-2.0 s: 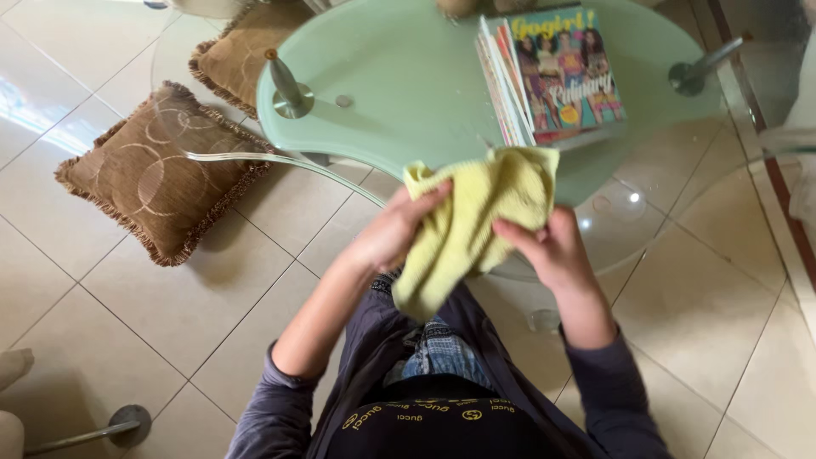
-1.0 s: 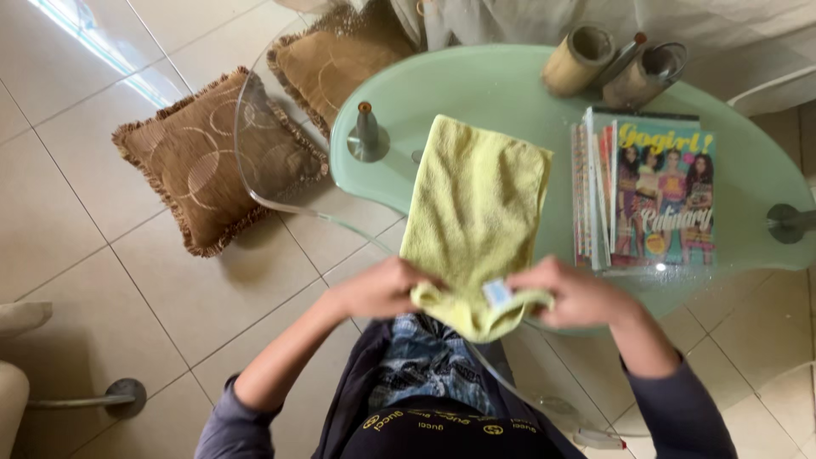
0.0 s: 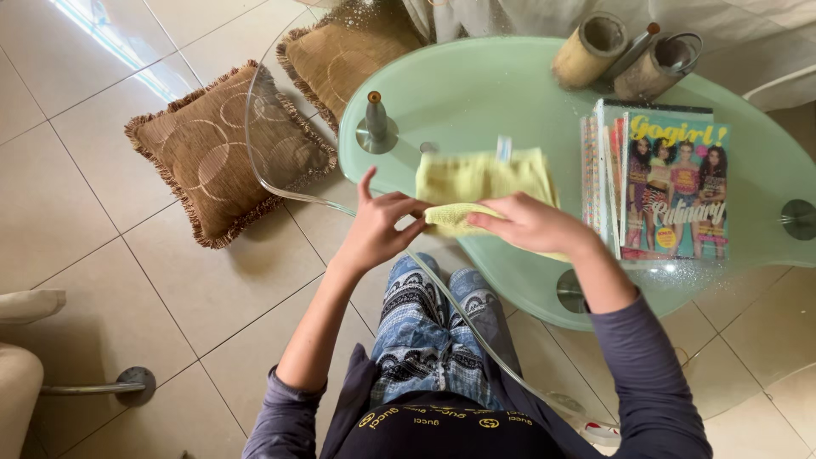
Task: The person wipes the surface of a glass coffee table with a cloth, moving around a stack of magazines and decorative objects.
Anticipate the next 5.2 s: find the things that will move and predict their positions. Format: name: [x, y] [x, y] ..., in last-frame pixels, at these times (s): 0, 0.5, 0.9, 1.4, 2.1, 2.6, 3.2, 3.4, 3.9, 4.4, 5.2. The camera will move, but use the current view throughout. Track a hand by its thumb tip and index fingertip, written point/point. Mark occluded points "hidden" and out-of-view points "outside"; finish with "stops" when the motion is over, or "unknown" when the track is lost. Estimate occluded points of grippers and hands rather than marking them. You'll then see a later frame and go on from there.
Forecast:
yellow cleaning cloth: [488, 194] [473, 195] [577, 118] [522, 90] [720, 101] [397, 32] [544, 18] [414, 35] [498, 43] [443, 31] [502, 41]
left hand: [425, 227]/[431, 209] [397, 167]/[389, 143] [395, 159]/[380, 140] [392, 162]/[376, 138] [394, 160]/[355, 125] [416, 185]/[391, 149] [419, 179]/[394, 141] [414, 188]/[391, 154] [320, 166]/[288, 147] [337, 159]/[312, 138] [329, 164]/[294, 143]
right hand: [470, 220]/[458, 204] [429, 226]/[408, 194] [568, 117]/[584, 81] [499, 85]/[499, 50] [725, 85]/[729, 66] [369, 24]/outside [532, 6]/outside [390, 33]/[384, 6] [491, 46]/[483, 12] [420, 26]/[414, 6] [488, 37]/[481, 4]

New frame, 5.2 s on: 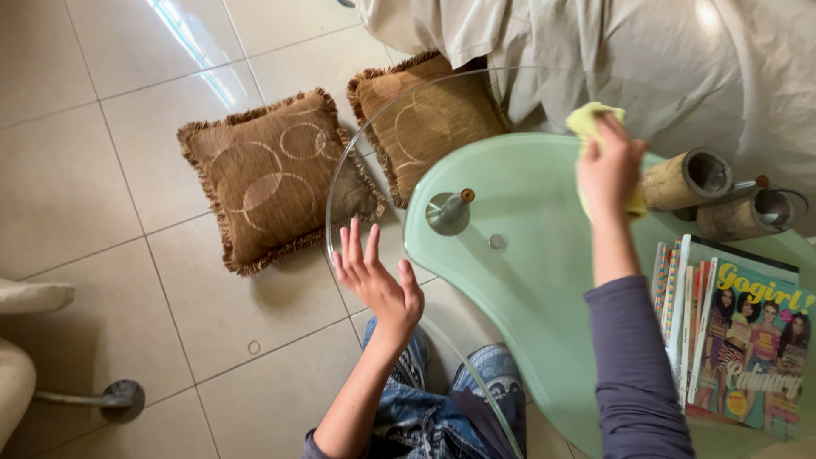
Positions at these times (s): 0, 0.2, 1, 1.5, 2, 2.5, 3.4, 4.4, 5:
yellow cleaning cloth: [607, 153] [495, 171] [678, 250] [512, 290] [805, 416] [622, 419] outside outside outside
left hand: [402, 258]/[370, 228] [389, 269]/[354, 248] [389, 315]/[394, 286] [426, 332]/[424, 299] [529, 330]/[532, 311] [561, 388]/[566, 364] [614, 408]/[624, 382] [681, 444]/[693, 418] [704, 427]/[713, 398]
right hand: [591, 143]/[594, 111] [471, 166]/[462, 141] [662, 240]/[674, 207] [505, 287]/[486, 257] [789, 402]/outside [601, 412]/[597, 378] [604, 447]/[628, 425] [702, 454]/[714, 432] outside

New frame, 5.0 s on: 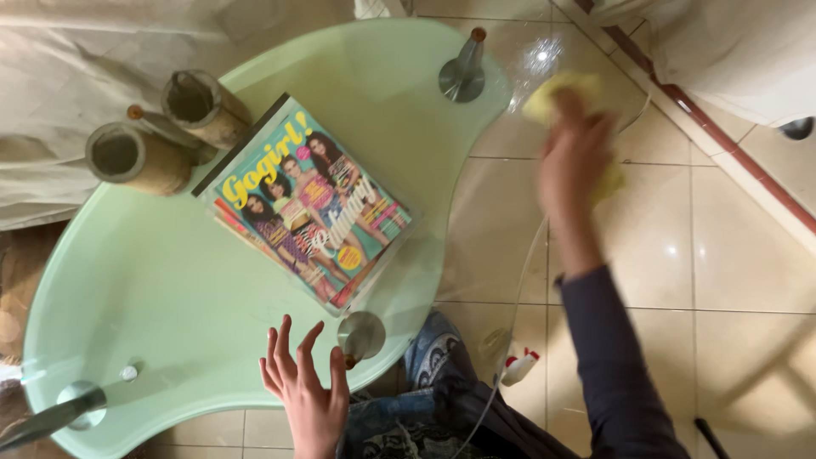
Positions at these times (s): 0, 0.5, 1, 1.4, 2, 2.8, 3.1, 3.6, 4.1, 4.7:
yellow cleaning cloth: [574, 130] [496, 164] [471, 128] [429, 119] [372, 149] [439, 12] [279, 215] outside [150, 200] [244, 30]
left hand: [338, 352]/[319, 326] [340, 279]/[313, 254] [336, 276]/[311, 256] [330, 283]/[305, 265] [345, 279]/[320, 259] [345, 280]/[322, 261] [334, 294]/[302, 282] [355, 289]/[321, 272] [373, 292]/[343, 282] [383, 286]/[358, 276]
right hand: [559, 134]/[567, 98] [478, 169]/[472, 135] [452, 140]/[438, 104] [416, 133]/[398, 105] [346, 173]/[321, 145] [425, 34]/outside [258, 251]/[223, 244] outside [135, 221]/[92, 231] [215, 40]/[191, 17]

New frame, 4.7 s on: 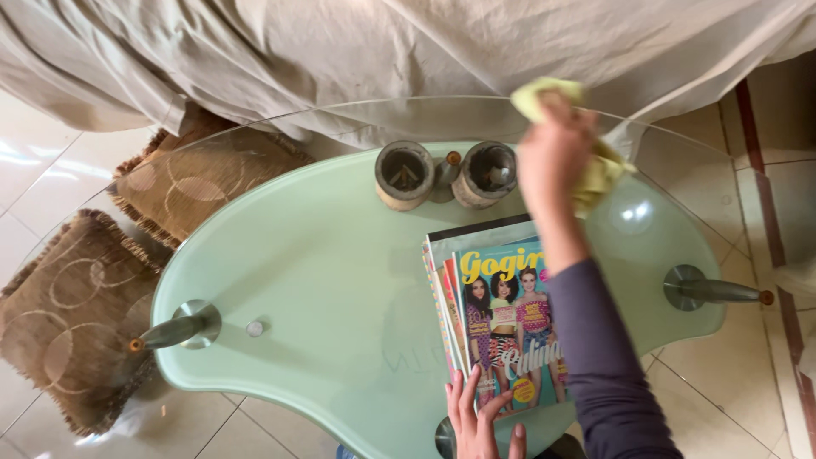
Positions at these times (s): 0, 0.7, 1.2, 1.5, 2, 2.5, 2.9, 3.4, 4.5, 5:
yellow cleaning cloth: [574, 140] [487, 174] [769, 269] [501, 329] outside [755, 379] outside outside outside outside
left hand: [518, 420]/[501, 393] [492, 422]/[482, 396] [500, 427]/[492, 400] [503, 425]/[489, 397] [434, 396]/[416, 372] [505, 434]/[489, 404] outside outside outside outside
right hand: [541, 126]/[542, 101] [470, 181]/[454, 162] [740, 259]/[767, 232] [464, 337]/[459, 319] outside [725, 363]/[757, 342] outside [675, 446]/[689, 426] outside outside

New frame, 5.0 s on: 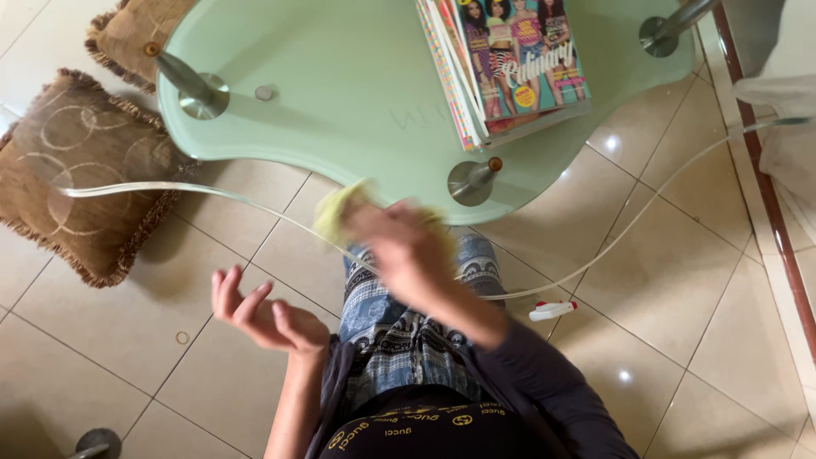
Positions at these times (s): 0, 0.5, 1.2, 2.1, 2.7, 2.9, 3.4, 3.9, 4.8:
yellow cleaning cloth: [380, 227] [595, 224] [580, 173] [365, 128] [635, 16] [462, 8] [472, 4] outside [526, 61]
left hand: [272, 305]/[266, 287] [356, 209]/[342, 185] [348, 207]/[325, 186] [357, 202]/[330, 185] [359, 203]/[337, 186] [359, 204]/[337, 187] [360, 208]/[339, 191] [372, 216]/[353, 197] [364, 227]/[340, 209]
right hand: [380, 238]/[350, 222] [566, 219]/[574, 184] [566, 178]/[569, 143] [339, 143]/[310, 120] [618, 2]/outside [438, 19]/outside [453, 10]/outside outside [523, 53]/[515, 20]

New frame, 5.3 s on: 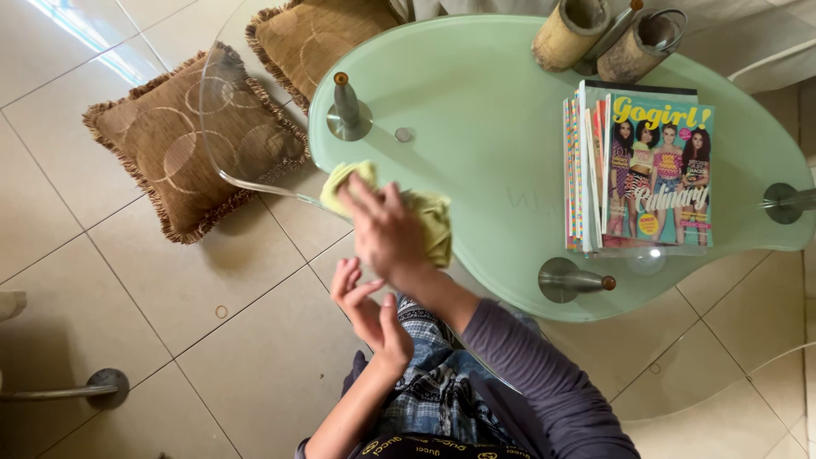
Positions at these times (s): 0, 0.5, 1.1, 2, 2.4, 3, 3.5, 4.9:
yellow cleaning cloth: [389, 214] [604, 209] [471, 298] [482, 356] [405, 263] [296, 196] [346, 207] [604, 399]
left hand: [388, 295]/[381, 283] [373, 298]/[364, 283] [378, 311]/[369, 294] [412, 374]/[409, 362] [346, 349]/[343, 337] [276, 305]/[271, 295] [265, 309]/[262, 301] [531, 376]/[543, 374]
right hand: [372, 219]/[351, 186] [595, 202]/[591, 184] [448, 296]/[437, 264] [460, 363]/[442, 340] [381, 260]/[362, 241] [271, 199]/[246, 183] [327, 213]/[304, 197] [594, 415]/[607, 401]

